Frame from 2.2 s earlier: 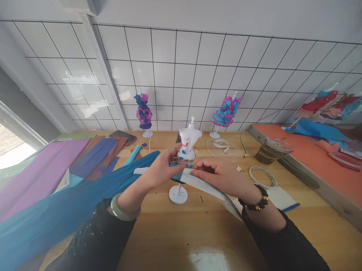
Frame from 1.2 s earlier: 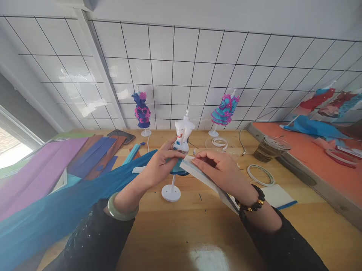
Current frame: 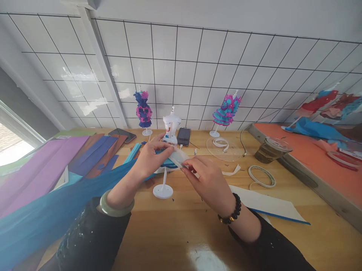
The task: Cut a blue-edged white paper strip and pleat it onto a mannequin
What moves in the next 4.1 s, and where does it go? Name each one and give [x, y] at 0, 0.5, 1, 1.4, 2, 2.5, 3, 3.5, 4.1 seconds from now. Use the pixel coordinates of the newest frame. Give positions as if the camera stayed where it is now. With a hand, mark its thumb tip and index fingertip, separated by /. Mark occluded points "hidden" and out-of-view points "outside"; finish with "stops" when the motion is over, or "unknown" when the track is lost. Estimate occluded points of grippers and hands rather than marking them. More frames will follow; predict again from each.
small white mannequin on a stand: [169, 143] [167, 143] [164, 140] [167, 139] [167, 141] [150, 127] stops
blue-edged white paper strip: [243, 198] [238, 197] [229, 187] [232, 178] [184, 174] [185, 167] [188, 171] [182, 186] [188, 171]
left hand: [175, 148]/[178, 152] [173, 147]/[175, 152] [169, 143]/[172, 147] [171, 147]/[175, 148] [168, 154]/[174, 156] [155, 140]/[158, 141] [154, 140]/[158, 142] [156, 146]/[163, 146] [156, 141]/[159, 140]
right hand: [184, 169]/[184, 169] [186, 169]/[180, 168] [178, 178]/[176, 185] [192, 157]/[189, 152] [185, 179]/[187, 176] [191, 183]/[195, 178] [201, 195]/[200, 190] [188, 203]/[180, 202] [195, 193]/[199, 190]

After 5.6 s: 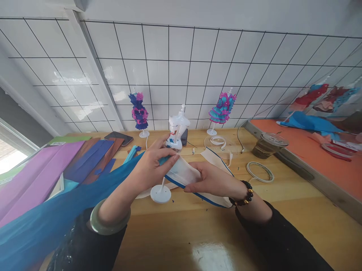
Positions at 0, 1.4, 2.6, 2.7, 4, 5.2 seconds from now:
small white mannequin on a stand: [173, 148] [179, 155] [181, 157] [181, 157] [178, 154] [182, 156]
blue-edged white paper strip: [212, 198] [211, 189] [207, 188] [207, 188] [207, 188] [200, 184]
left hand: [178, 157]/[180, 160] [180, 164]/[177, 147] [183, 158]/[182, 146] [184, 160]/[183, 148] [177, 162]/[177, 143] [182, 166]/[187, 146]
right hand: [185, 191]/[185, 182] [189, 165]/[188, 170] [187, 167]/[188, 171] [187, 166]/[189, 170] [192, 164]/[191, 168] [188, 162]/[191, 165]

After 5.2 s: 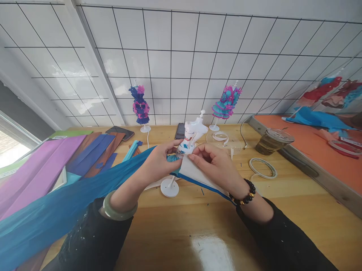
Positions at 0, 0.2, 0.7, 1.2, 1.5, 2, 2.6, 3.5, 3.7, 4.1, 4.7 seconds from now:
left hand: [184, 161]/[190, 141] [184, 161]/[191, 142] [184, 161]/[191, 141] [184, 161]/[190, 141] [183, 161]/[190, 141] [182, 160]/[190, 140] [183, 153]/[185, 142] [182, 155]/[186, 142] [183, 156]/[187, 142] stops
right hand: [191, 156]/[193, 159] [191, 156]/[193, 159] [190, 156]/[193, 159] [190, 156]/[193, 159] [189, 156]/[193, 159] [191, 156]/[194, 158] [191, 160]/[193, 155] [192, 162]/[185, 164] [193, 162]/[185, 160] [193, 160]/[186, 161] [193, 157]/[193, 160]

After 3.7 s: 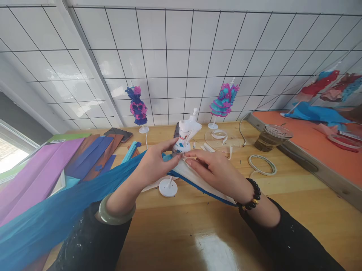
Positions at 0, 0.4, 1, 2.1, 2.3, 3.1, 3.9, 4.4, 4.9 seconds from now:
small white mannequin on a stand: [182, 149] [182, 150] [183, 150] [176, 149] [175, 150] [173, 152] [176, 152] [179, 152] [180, 153]
blue-edged white paper strip: [198, 182] [198, 178] [197, 175] [229, 174] [230, 174] [220, 162] [203, 182] [198, 178] [198, 179]
left hand: [180, 155]/[184, 142] [182, 157]/[184, 142] [183, 157]/[185, 141] [181, 150]/[177, 141] [180, 150]/[177, 142] [176, 146]/[171, 136] [179, 153]/[177, 141] [181, 156]/[181, 141] [182, 159]/[182, 143]
right hand: [190, 161]/[183, 160] [191, 160]/[184, 161] [191, 157]/[191, 159] [179, 171]/[177, 170] [182, 167]/[176, 168] [181, 173]/[176, 173] [185, 160]/[189, 168] [188, 159]/[187, 165] [189, 159]/[188, 167]

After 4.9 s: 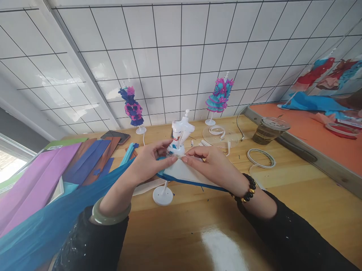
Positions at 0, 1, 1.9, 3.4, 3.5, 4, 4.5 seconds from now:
right hand: [185, 158]/[185, 165] [184, 161]/[180, 166] [185, 159]/[187, 158] [184, 161]/[189, 160] [184, 162]/[189, 163] [185, 161]/[187, 166] [186, 162]/[184, 168]

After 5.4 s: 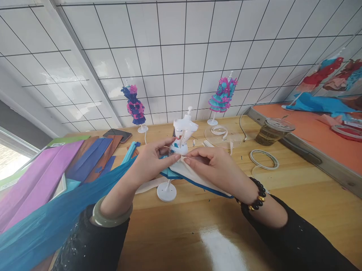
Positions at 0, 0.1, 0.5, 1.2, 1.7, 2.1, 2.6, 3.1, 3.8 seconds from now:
small white mannequin on a stand: [179, 151] [179, 151] [179, 151] [179, 151] [172, 150] [172, 151] [170, 152] [173, 153] [174, 150]
blue-edged white paper strip: [199, 178] [199, 178] [198, 176] [197, 174] [188, 160] [181, 155] [180, 158] [180, 157] [191, 171]
left hand: [181, 156]/[178, 139] [181, 156]/[178, 139] [182, 157]/[180, 140] [184, 157]/[178, 142] [178, 148]/[172, 137] [178, 148]/[173, 137] [174, 145]/[171, 138] [179, 148]/[173, 140] [176, 150]/[177, 139]
right hand: [187, 159]/[183, 163] [187, 158]/[186, 162] [186, 157]/[187, 162] [187, 157]/[190, 162] [182, 166]/[185, 155] [181, 167]/[177, 171] [177, 174]/[178, 183] [175, 172]/[172, 177] [190, 148]/[188, 148]

